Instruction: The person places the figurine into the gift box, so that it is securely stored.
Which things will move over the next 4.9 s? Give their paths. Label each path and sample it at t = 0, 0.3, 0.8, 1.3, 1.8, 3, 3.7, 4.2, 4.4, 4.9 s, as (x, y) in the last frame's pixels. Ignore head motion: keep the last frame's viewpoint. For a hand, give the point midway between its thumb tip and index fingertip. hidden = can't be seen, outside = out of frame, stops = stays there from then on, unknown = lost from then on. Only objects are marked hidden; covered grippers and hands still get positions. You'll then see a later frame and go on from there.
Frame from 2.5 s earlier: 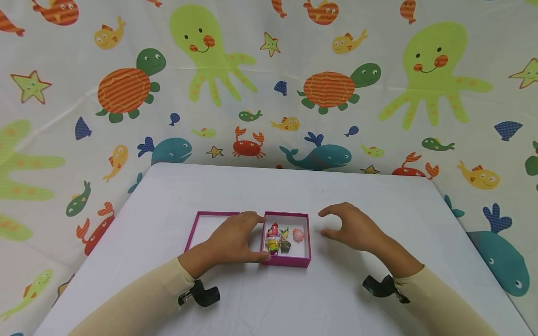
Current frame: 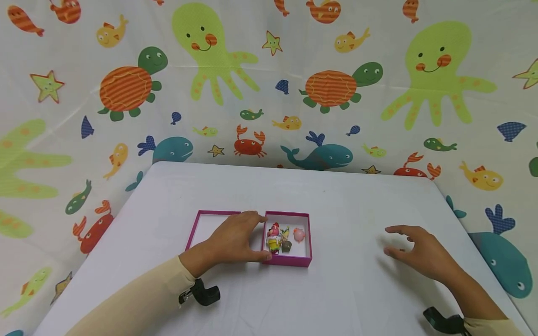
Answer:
small grey-white figurine: (400, 255) (400, 255) (400, 255) (400, 255) (399, 254) (368, 233) (345, 228) (327, 229) (322, 229) (312, 232)
right hand: (381, 244) (388, 248) (392, 255) (395, 258) (395, 257) (363, 236) (341, 232) (322, 233) (316, 233) (306, 236)

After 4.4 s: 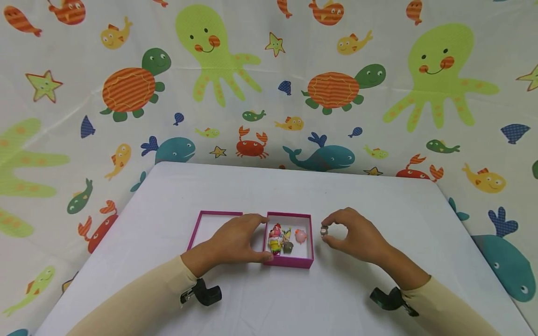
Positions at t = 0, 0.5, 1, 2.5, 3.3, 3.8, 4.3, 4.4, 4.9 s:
small grey-white figurine: (324, 231) (314, 233) (306, 237) (298, 246) (297, 248) (302, 246) stops
left hand: (265, 241) (266, 241) (265, 240) (265, 240) (265, 240) (264, 239) (250, 218) (245, 214) (221, 209)
right hand: (318, 234) (308, 237) (300, 241) (292, 249) (292, 249) (292, 242) (283, 229) (279, 226) (262, 225)

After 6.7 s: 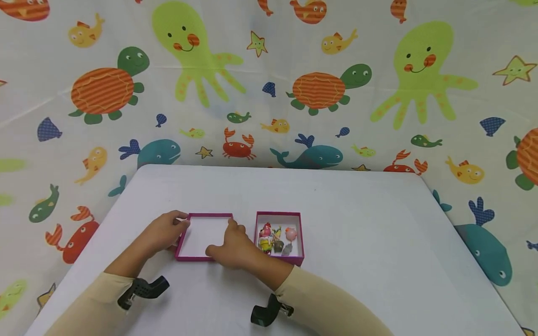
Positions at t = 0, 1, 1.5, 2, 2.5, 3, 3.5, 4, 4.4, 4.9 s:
left hand: (182, 222) (178, 224) (175, 220) (179, 212) (178, 206) (173, 203) (172, 203) (173, 204) (174, 204) (175, 209)
right hand: (213, 236) (209, 235) (209, 231) (216, 223) (219, 216) (216, 218) (215, 220) (219, 215) stops

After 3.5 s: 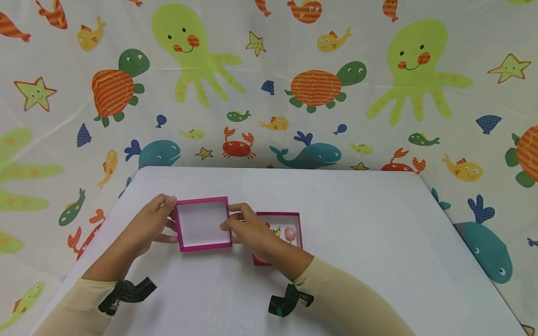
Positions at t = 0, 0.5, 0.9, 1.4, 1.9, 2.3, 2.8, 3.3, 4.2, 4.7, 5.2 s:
magenta gift box lid: (203, 224) (204, 224) (205, 223) (205, 224) (204, 219) (204, 215) (207, 211) (207, 207) (204, 210) (209, 210) (219, 207)
left hand: (174, 201) (175, 203) (176, 203) (177, 207) (176, 207) (176, 210) (177, 213) (177, 217) (170, 226) (176, 226) (188, 226)
right hand: (217, 217) (220, 212) (222, 209) (221, 210) (218, 207) (217, 208) (220, 210) (220, 214) (215, 226) (221, 227) (235, 224)

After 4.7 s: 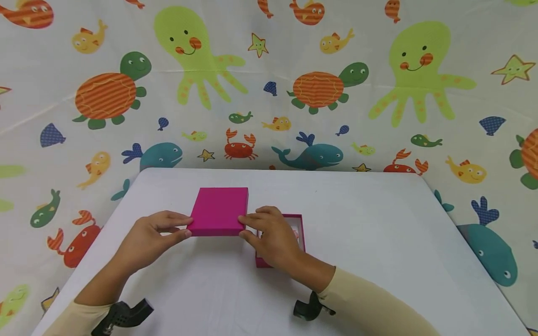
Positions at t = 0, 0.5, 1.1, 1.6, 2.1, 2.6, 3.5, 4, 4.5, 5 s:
magenta gift box lid: (219, 210) (230, 207) (238, 211) (245, 215) (250, 214) (255, 214) (266, 218) (274, 219) (280, 220) (285, 223)
left hand: (186, 227) (199, 227) (207, 232) (215, 238) (219, 235) (225, 237) (237, 240) (244, 241) (251, 242) (257, 245)
right hand: (233, 227) (247, 223) (256, 229) (265, 235) (269, 233) (274, 234) (287, 238) (294, 240) (300, 241) (304, 244)

